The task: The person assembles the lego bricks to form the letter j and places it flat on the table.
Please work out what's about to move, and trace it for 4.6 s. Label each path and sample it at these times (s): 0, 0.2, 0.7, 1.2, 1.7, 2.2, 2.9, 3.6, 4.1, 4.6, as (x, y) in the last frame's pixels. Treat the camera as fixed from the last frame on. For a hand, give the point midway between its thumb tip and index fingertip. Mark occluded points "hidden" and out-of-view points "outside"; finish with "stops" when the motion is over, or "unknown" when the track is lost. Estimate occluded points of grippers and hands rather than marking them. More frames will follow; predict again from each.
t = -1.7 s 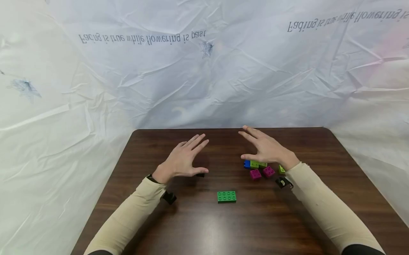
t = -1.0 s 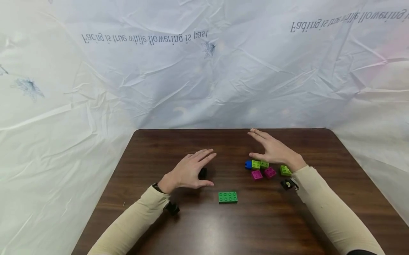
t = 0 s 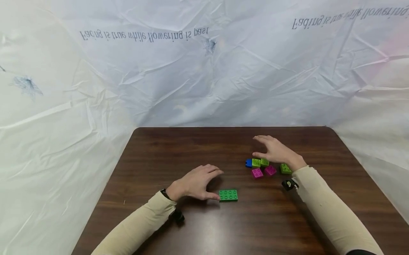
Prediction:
left hand: (223, 187) (224, 187) (224, 189) (225, 192) (225, 195) (226, 196) (227, 198) stops
right hand: (256, 147) (256, 146) (256, 150) (258, 152) (258, 154) (261, 158) (262, 162) stops

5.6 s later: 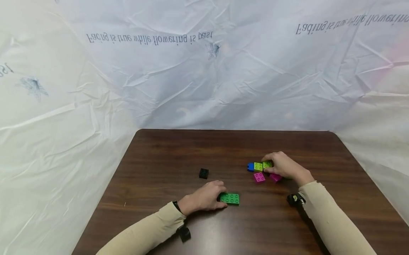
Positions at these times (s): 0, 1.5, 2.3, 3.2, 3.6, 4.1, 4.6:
lime green square brick: (267, 165) (256, 167) (250, 172) (244, 180) (242, 183) (240, 188) (240, 193)
right hand: (265, 167) (253, 169) (247, 175) (241, 183) (239, 187) (237, 192) (236, 197)

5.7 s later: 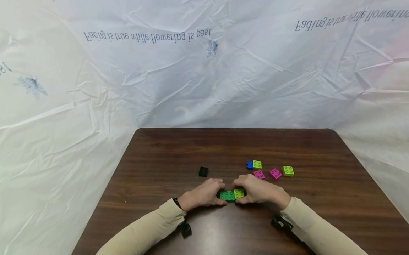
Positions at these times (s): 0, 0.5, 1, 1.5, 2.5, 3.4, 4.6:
left hand: (228, 201) (227, 201) (227, 201) (229, 201) (218, 180) (209, 173) (209, 174)

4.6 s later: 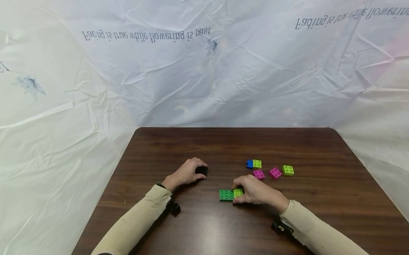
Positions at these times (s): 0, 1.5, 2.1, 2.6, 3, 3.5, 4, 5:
black square brick: (203, 171) (203, 169) (206, 170) (210, 175) (214, 181) (216, 186) (218, 191) (219, 193)
left hand: (209, 173) (209, 171) (214, 171) (217, 177) (221, 183) (224, 190) (226, 195) (227, 197)

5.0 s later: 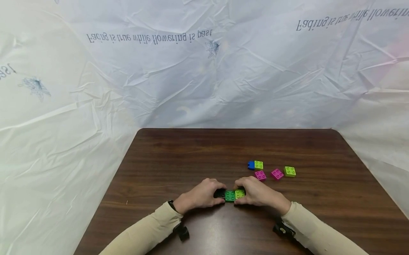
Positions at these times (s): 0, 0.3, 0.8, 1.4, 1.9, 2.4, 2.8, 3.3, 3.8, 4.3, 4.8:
right hand: (236, 200) (236, 200) (235, 200) (235, 199) (234, 196) (240, 182) (249, 171) (257, 161) (259, 161) (259, 164) (258, 165)

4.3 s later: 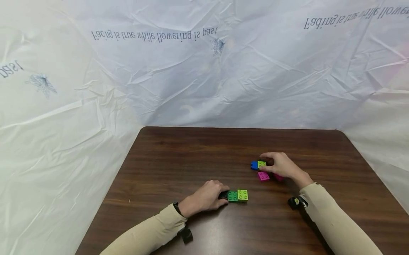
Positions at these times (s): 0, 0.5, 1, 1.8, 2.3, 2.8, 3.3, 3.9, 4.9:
lime green square brick: (261, 164) (261, 164) (262, 164) (262, 165) (262, 163) (258, 164) (254, 168) (249, 175) (244, 183)
right hand: (262, 164) (262, 165) (262, 167) (262, 167) (262, 166) (258, 167) (254, 171) (248, 178) (243, 187)

